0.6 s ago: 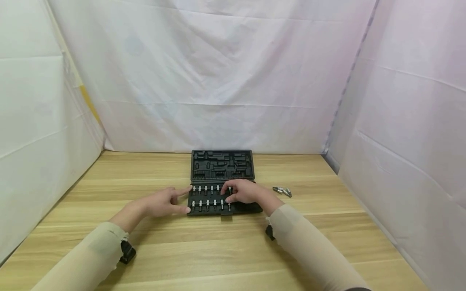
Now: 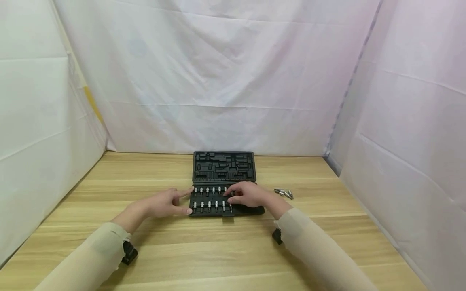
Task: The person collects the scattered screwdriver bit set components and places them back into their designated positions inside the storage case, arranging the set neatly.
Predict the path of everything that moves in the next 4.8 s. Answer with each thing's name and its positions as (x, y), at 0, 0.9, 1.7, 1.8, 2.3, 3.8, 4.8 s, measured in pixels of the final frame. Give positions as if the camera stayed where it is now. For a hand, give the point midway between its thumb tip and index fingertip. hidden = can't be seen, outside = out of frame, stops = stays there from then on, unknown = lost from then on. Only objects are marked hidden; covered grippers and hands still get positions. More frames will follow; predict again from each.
silver socket screwdriver bit: (290, 193) hidden (290, 193) (290, 193) (292, 191) (257, 187) (240, 196)
right hand: (226, 200) (279, 186) (291, 195) (292, 195) (293, 195) (258, 188) (241, 198)

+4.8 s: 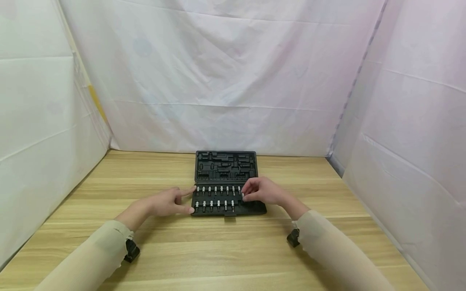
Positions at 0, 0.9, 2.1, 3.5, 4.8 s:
right hand: (243, 198) (240, 204) (236, 201) (261, 182) (290, 196)

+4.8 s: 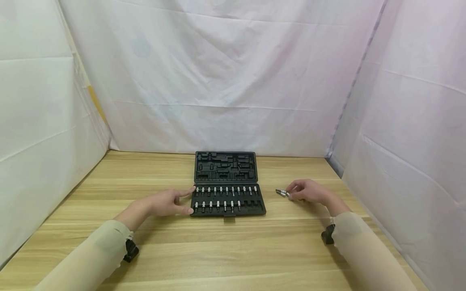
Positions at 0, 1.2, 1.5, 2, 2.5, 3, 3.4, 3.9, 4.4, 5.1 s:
silver socket screwdriver bit: (288, 195) (277, 180) (268, 181) (257, 188) (248, 194) (246, 200) (246, 203) stops
right hand: (289, 196) (277, 180) (269, 182) (257, 188) (248, 195) (247, 202) stops

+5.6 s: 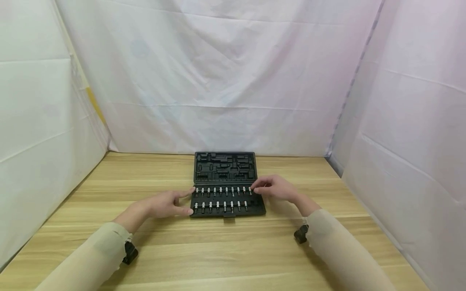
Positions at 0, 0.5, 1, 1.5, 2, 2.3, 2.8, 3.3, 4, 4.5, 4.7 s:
silver socket screwdriver bit: hidden (281, 188) (281, 189) (282, 187) (277, 181) (268, 185) (260, 188) (258, 192) (253, 203) stops
right hand: (255, 191) (280, 184) (284, 190) (286, 189) (279, 180) (270, 181) (261, 188) (259, 193) (253, 203) (251, 201) (249, 200)

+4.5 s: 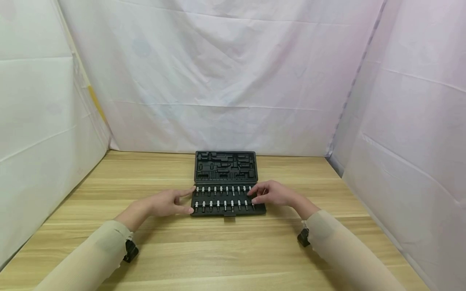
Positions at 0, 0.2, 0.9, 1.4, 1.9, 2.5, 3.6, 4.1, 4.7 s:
silver socket screwdriver bit: (281, 193) (281, 193) (281, 193) (281, 193) (281, 193) (281, 193) (282, 193) (281, 189) (273, 188)
right hand: (251, 200) (250, 200) (249, 200) (249, 200) (249, 201) (266, 184) (284, 196) (283, 191) (273, 186)

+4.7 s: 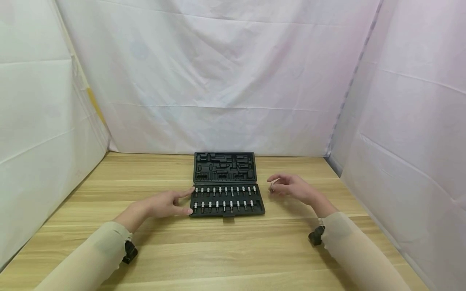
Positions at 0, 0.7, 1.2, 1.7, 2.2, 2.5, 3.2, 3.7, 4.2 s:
silver socket screwdriver bit: (272, 188) (260, 198) (259, 203) stops
right hand: (272, 186) (260, 198) (259, 204) (258, 202) (256, 201) (256, 201) (256, 201) (258, 197) unknown

